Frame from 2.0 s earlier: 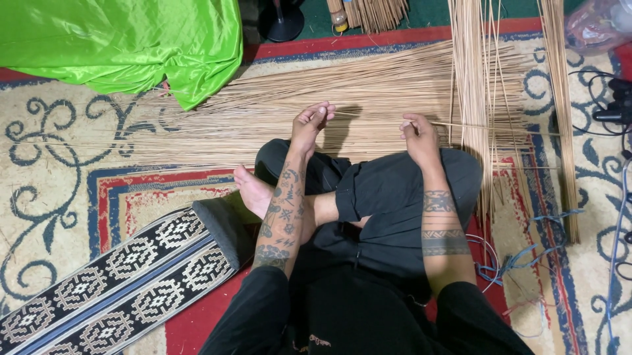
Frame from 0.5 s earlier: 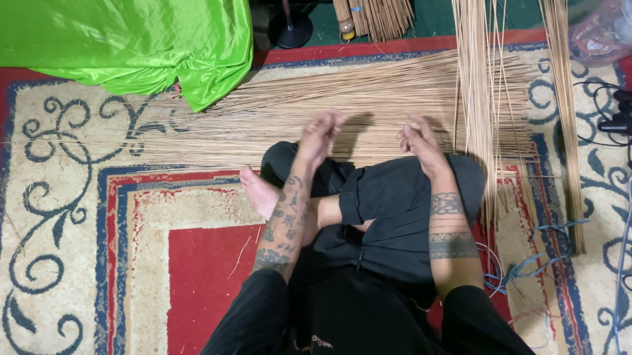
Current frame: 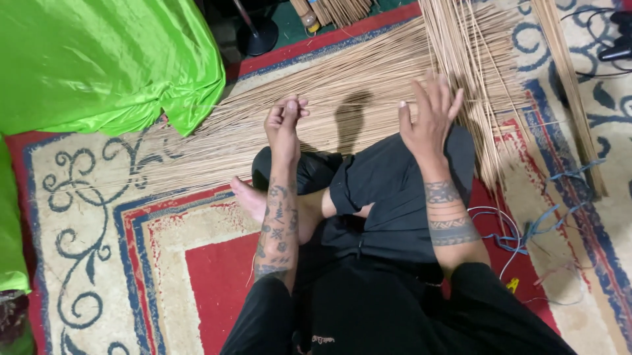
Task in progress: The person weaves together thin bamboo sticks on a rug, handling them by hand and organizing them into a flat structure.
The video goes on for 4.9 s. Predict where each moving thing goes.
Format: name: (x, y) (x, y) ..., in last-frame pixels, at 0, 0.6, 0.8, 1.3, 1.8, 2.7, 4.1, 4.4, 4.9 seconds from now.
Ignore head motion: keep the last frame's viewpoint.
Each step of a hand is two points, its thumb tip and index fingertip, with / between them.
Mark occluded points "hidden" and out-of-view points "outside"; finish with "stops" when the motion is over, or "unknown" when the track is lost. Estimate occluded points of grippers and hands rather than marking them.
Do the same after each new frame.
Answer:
thin bamboo stick: (365, 106) (569, 23) (496, 20) outside hidden hidden hidden hidden hidden
thin bamboo stick: hidden hidden hidden hidden hidden (321, 124) (375, 107) (381, 107) (411, 107)
left hand: (290, 102)/(292, 95) (320, 44)/(316, 31) (333, 118)/(330, 110) (323, 133)/(324, 132) (324, 129)/(324, 124) (355, 121)/(354, 113) (334, 118)/(341, 113) (326, 119)/(328, 111) (342, 127)/(340, 110)
right hand: (406, 103)/(416, 84) (528, 103)/(536, 82) (502, 109)/(506, 89) (457, 69)/(461, 58) (377, 115)/(373, 109) (383, 105)/(380, 100) (390, 103)/(384, 104) (446, 74)/(439, 78) (394, 101)/(384, 107)

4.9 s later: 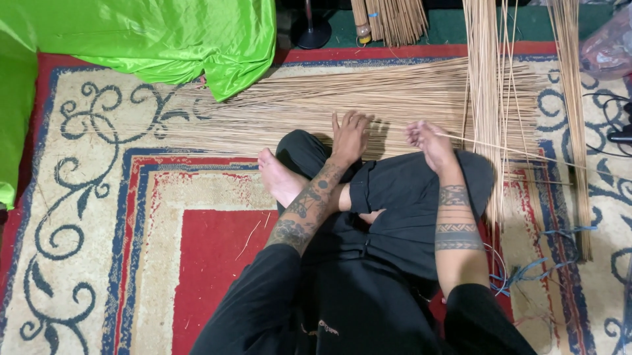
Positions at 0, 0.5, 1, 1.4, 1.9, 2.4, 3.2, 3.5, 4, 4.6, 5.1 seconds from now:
thin bamboo stick: (434, 133) (388, 132) (434, 127) (433, 116) (405, 121) (406, 121) (397, 121) (383, 121) (388, 118) (437, 121) (476, 109)
left hand: (364, 136)/(368, 120) (327, 111)/(333, 105) (283, 108)/(284, 100) (280, 108)/(278, 103) (357, 125)/(353, 108) (317, 108)/(320, 111) (333, 111)/(342, 107) (324, 110)/(327, 107) (323, 110)/(322, 107) (360, 123)/(359, 113) (373, 138)/(375, 144)
right hand: (421, 123)/(410, 126) (412, 124)/(403, 130) (492, 118)/(479, 117) (447, 117)/(440, 113) (437, 116)/(428, 117) (445, 116)/(436, 117) (431, 116)/(424, 118) (436, 117)/(433, 118) (433, 127)/(455, 111) (413, 127)/(412, 123) (402, 127)/(398, 123)

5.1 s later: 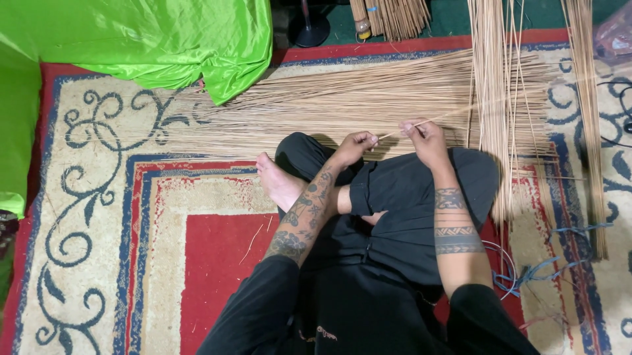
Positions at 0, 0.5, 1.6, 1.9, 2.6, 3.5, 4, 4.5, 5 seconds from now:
thin bamboo stick: (484, 104) (560, 119) (564, 37) stops
thin bamboo stick: hidden hidden hidden (356, 123) (278, 101) (400, 139) (396, 126) (394, 133) (387, 123)
left hand: (377, 136)/(379, 142) (377, 160)/(372, 156) (338, 121)/(337, 120) (360, 123)/(359, 121) (278, 107)/(280, 100) (340, 131)/(337, 136) (334, 128)/(332, 124) (315, 116)/(297, 120) (336, 112)/(339, 113)
right hand: (406, 125)/(402, 121) (557, 120)/(560, 101) (460, 133)/(463, 125) (393, 135)/(390, 130) (394, 140)/(393, 131) (407, 130)/(401, 133) (427, 123)/(420, 121) (414, 128)/(407, 128) (416, 128)/(408, 126)

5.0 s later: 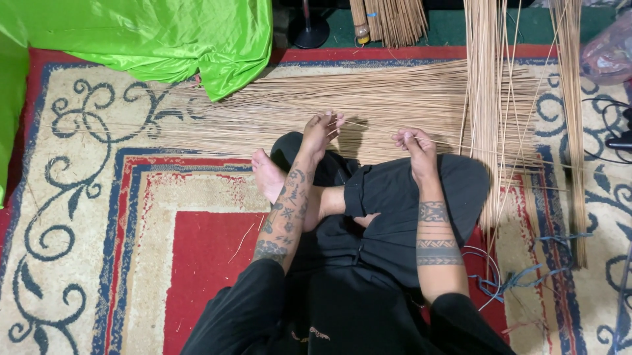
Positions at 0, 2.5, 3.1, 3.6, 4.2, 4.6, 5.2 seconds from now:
thin bamboo stick: (380, 126) (335, 116) (347, 120) (360, 155) (303, 126) (431, 132) (484, 105)
left hand: (330, 112)/(333, 114) (309, 113)/(315, 111) (294, 112)/(299, 111) (363, 165)/(369, 154) (332, 132)/(330, 127) (354, 137)/(357, 124) (363, 151)/(363, 148)
right hand: (408, 132)/(400, 129) (490, 133)/(499, 106) (467, 132)/(457, 125) (445, 129)/(434, 128) (382, 150)/(377, 146) (433, 134)/(429, 129) (403, 132)/(405, 130)

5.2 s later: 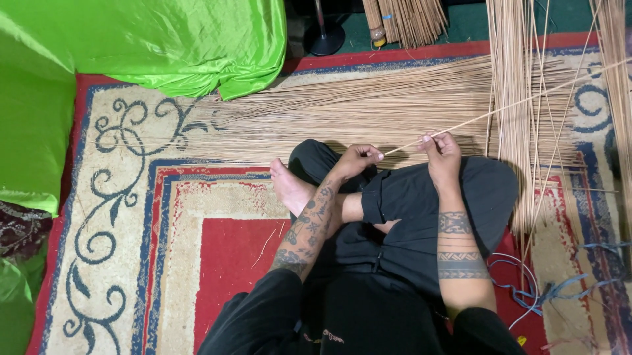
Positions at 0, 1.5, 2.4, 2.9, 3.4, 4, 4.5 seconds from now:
thin bamboo stick: (513, 105) (477, 141) outside (562, 116) hidden hidden hidden
left hand: (383, 157)/(383, 154) (330, 123)/(331, 127) (385, 166)/(383, 149) (365, 153)/(367, 154) (349, 134)/(351, 133) (387, 148)/(391, 144) (368, 132)/(369, 131)
right hand: (425, 137)/(427, 134) (446, 134)/(440, 132) (601, 121)/outside (524, 183)/(532, 172) (493, 135)/(498, 125) (401, 143)/(400, 137) (460, 125)/(462, 128)

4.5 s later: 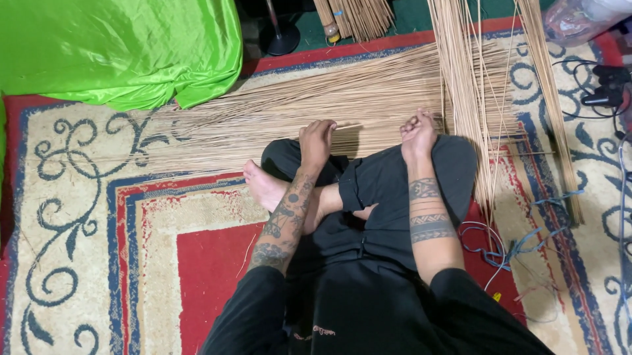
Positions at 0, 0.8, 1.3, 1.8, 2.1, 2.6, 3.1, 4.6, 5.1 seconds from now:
thin bamboo stick: (311, 131) (395, 131) (495, 167) (412, 142) (434, 147) (388, 144) (377, 148) (255, 136) (227, 141)
left hand: (335, 126)/(335, 125) (374, 144)/(377, 135) (370, 162)/(374, 158) (343, 114)/(353, 104) (266, 138)/(270, 135) (341, 134)/(343, 131) (319, 137)/(324, 130) (336, 144)/(336, 140) (324, 144)/(327, 142)
right hand: (418, 110)/(420, 113) (417, 114)/(408, 115) (398, 155)/(385, 156) (391, 130)/(383, 129) (440, 142)/(431, 140) (418, 141)/(408, 140) (435, 148)/(422, 147) (397, 149)/(391, 148) (412, 149)/(406, 148)

